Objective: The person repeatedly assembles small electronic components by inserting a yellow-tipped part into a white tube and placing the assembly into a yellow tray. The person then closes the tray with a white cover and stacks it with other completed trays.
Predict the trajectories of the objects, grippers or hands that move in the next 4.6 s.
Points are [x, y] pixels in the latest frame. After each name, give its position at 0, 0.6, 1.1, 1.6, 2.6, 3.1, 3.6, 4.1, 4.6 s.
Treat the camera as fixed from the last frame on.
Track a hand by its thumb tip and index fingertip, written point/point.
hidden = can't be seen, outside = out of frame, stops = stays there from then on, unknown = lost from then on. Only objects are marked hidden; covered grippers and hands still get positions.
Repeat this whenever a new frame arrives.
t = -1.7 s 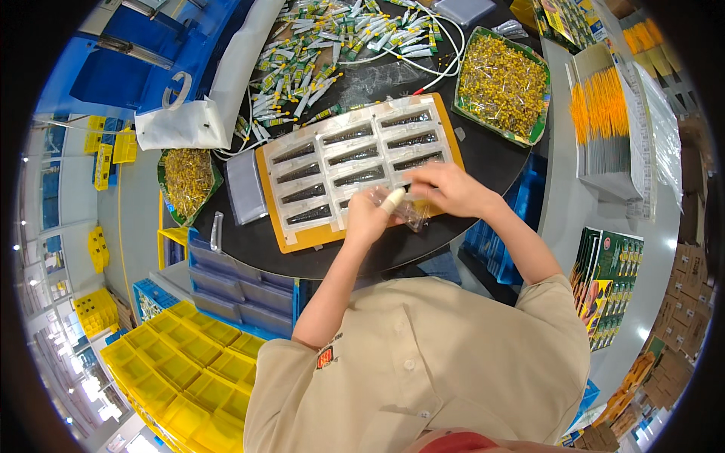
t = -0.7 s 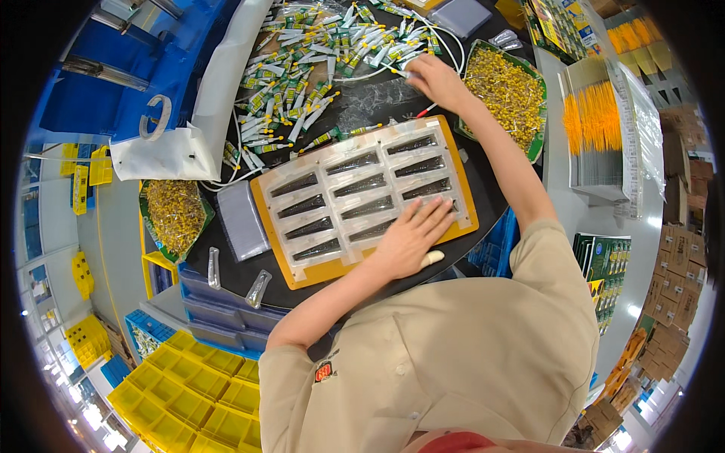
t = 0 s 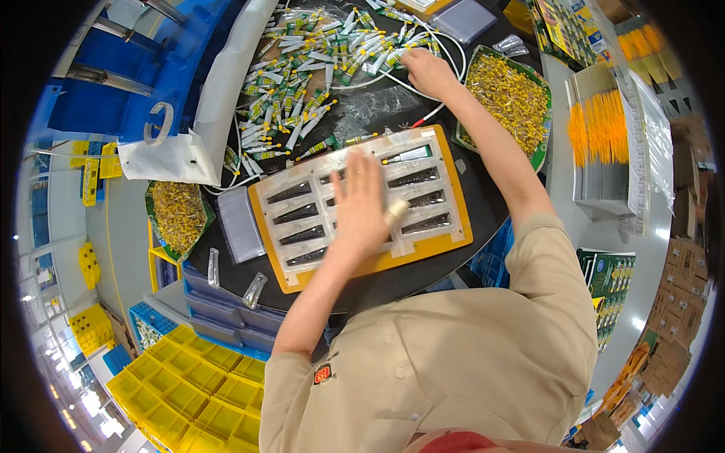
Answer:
white and green glue tube: [399, 57] [415, 178] stops
white and green glue tube: hidden [399, 81] [348, 173] stops
white and green glue tube: hidden hidden hidden [283, 165] [301, 186] [290, 191] stops
white and green glue tube: hidden hidden hidden [314, 78] [316, 229] [297, 213] stops
white and green glue tube: hidden hidden hidden hidden [305, 255] [302, 236] stops
white and green glue tube: hidden hidden hidden hidden hidden hidden [280, 142] [376, 238] [369, 240]
white and green glue tube: hidden hidden hidden hidden hidden hidden hidden [297, 112] [356, 220]
left hand: [407, 209]/[376, 163] [318, 112]/[319, 93] [315, 106]/[317, 87] [281, 179]/[277, 163] [307, 259]/[303, 246] [299, 242]/[298, 235] [276, 149]/[274, 139] [363, 256]/[376, 244] [309, 211]/[302, 183]
right hand: [412, 70]/[405, 64] [421, 100]/[410, 94] [379, 174]/[362, 169] [318, 87]/[319, 77] [327, 228]/[319, 221] [307, 172]/[304, 168] [371, 189]/[361, 184] [310, 119]/[297, 107] [385, 214]/[371, 216]

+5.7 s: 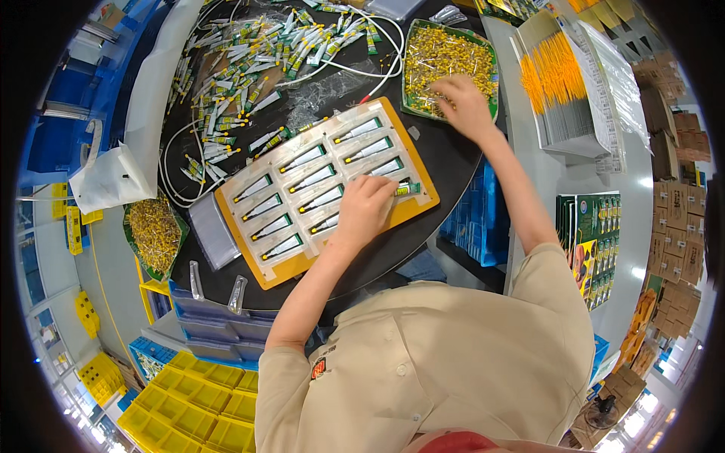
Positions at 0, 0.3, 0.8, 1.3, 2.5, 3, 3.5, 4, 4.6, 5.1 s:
bunch of small yellow-tipped nozzles: hidden hidden [462, 88] [469, 70] [450, 64] [312, 165] [246, 210] [295, 211] [299, 162] [334, 161]
left hand: [386, 197]/[394, 183] [332, 146]/[328, 132] [351, 92]/[347, 65] [464, 87]/[472, 46] [453, 72]/[452, 68] [318, 173]/[328, 174] [246, 225]/[251, 224] [287, 221]/[289, 212] [292, 173]/[292, 166] [319, 173]/[323, 163]
right hand: [433, 111]/[427, 97] [433, 97]/[438, 77] [442, 99]/[444, 88] [467, 76]/[466, 66] [455, 63]/[452, 58] [320, 161]/[312, 159] [268, 181]/[262, 177] [312, 200]/[308, 193] [344, 172]/[340, 166] [333, 167]/[330, 156]

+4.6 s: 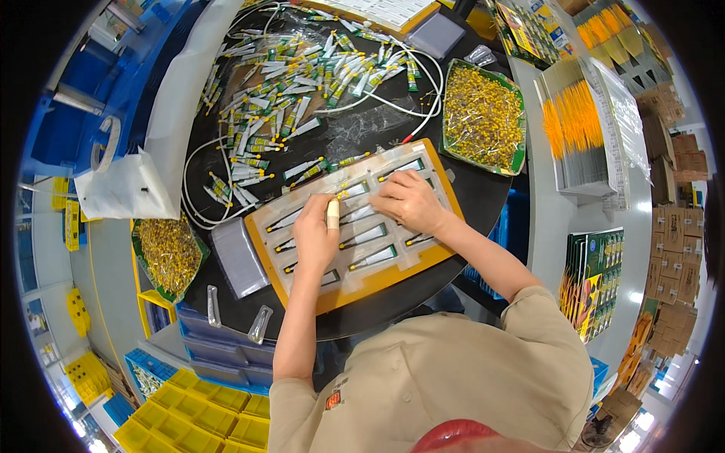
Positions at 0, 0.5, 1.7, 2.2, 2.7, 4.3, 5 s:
bunch of small yellow-tipped nozzles: [339, 196] [375, 198] [353, 214] [337, 267] hidden hidden hidden
left hand: [331, 206]/[331, 199] [359, 209]/[364, 200] [357, 227]/[359, 221] [330, 282]/[333, 274] [319, 283]/[320, 266] [324, 300]/[316, 271] [246, 263]/[233, 244]
right hand: [383, 209]/[379, 204] [377, 205]/[372, 193] [427, 211]/[423, 201] [349, 272]/[344, 265] [314, 236]/[311, 233] [378, 201]/[379, 197] [444, 224]/[446, 221]

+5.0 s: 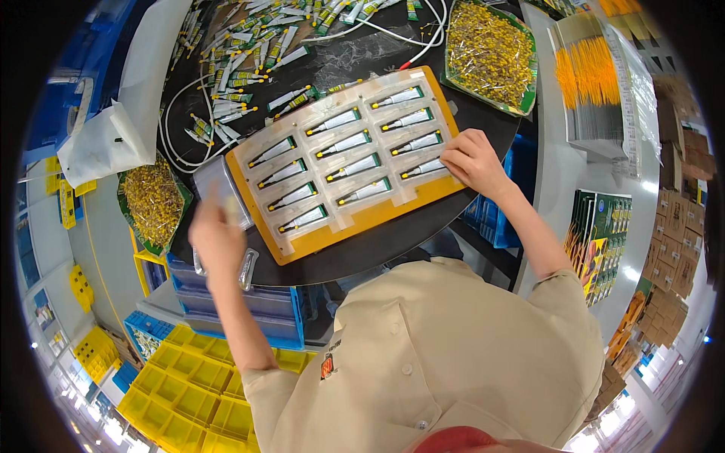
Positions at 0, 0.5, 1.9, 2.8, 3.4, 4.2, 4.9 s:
yellow tray with white slotted mould: [348, 161] [348, 161] [348, 161] [293, 186] outside stops
yellow tray with white slotted mould: hidden hidden outside outside [451, 80] [349, 156] [349, 156]
white printed backing card: hidden hidden [357, 174] [284, 191] outside stops
white printed backing card: hidden hidden outside outside [466, 79] [374, 186] [629, 203]
round black turntable: [317, 66] [317, 66] [317, 66] [332, 51] [313, 56] stops
stack of clear plastic blisters: hidden hidden outside outside outside outside [196, 222]
left hand: [229, 204]/[215, 185] [172, 197]/[148, 187] [326, 162]/[303, 129] [309, 159]/[279, 129] [377, 269]/[370, 252] [309, 259]/[321, 264] [203, 223]/[181, 215]
right hand: [445, 160]/[447, 156] [610, 96]/[614, 98] [434, 231]/[421, 226] [467, 173]/[454, 176] [476, 100]/[478, 81] [382, 158]/[359, 149] [648, 261]/[647, 255]

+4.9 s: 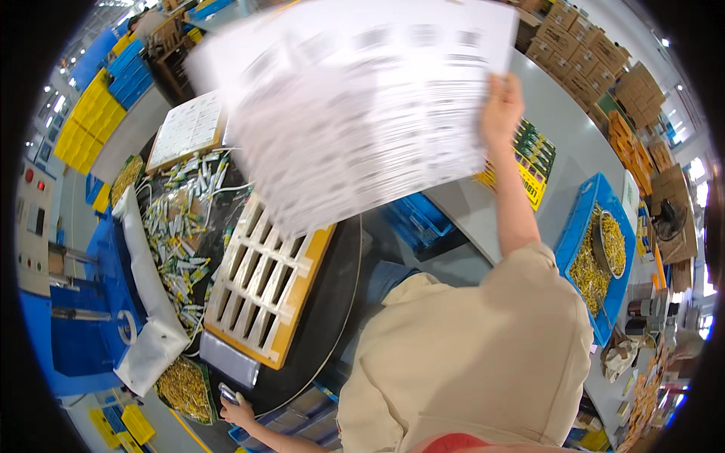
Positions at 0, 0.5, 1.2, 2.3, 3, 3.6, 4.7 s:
white printed backing card: [357, 108] [504, 138] [483, 115] stops
stack of clear plastic blisters: [229, 394] [229, 393] [230, 397] [261, 325] [283, 341] [269, 326] [290, 305]
left hand: [237, 395]/[218, 398] [239, 393]/[218, 390] [246, 404]/[235, 406] [242, 322]/[249, 327] [268, 336]/[275, 339] [259, 318]/[268, 325] [286, 296]/[294, 301]
right hand: [484, 86]/[483, 86] [554, 168]/[556, 167] [366, 104]/[360, 95] [232, 303]/[224, 302] [263, 321]/[257, 317] [270, 312]/[262, 311] [297, 289]/[289, 286]

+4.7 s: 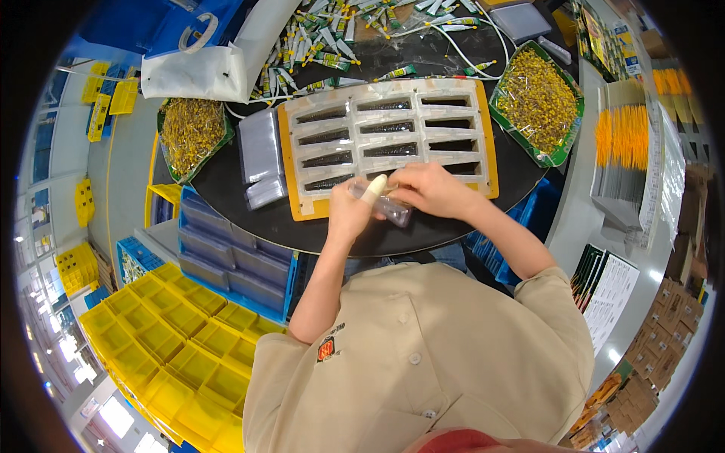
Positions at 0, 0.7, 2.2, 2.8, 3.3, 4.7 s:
stack of clear plastic blisters: [382, 204] [426, 148] [225, 176] [223, 187] stops
white and green glue tube: hidden hidden [398, 21] [380, 108] stops
white and green glue tube: hidden hidden hidden hidden [354, 57] [384, 128]
bunch of white and green glue tubes: hidden hidden hidden [307, 40] [332, 104] [326, 124]
left hand: [385, 185]/[381, 193] [431, 137]/[425, 146] [220, 161]/[213, 157] [317, 52]/[315, 40] [319, 127]/[322, 113] [314, 147]/[315, 133]
right hand: [398, 190]/[395, 178] [448, 134]/[443, 118] [395, 29]/[403, 25] [408, 101]/[394, 94] [351, 64]/[353, 53] [398, 132]/[392, 125]

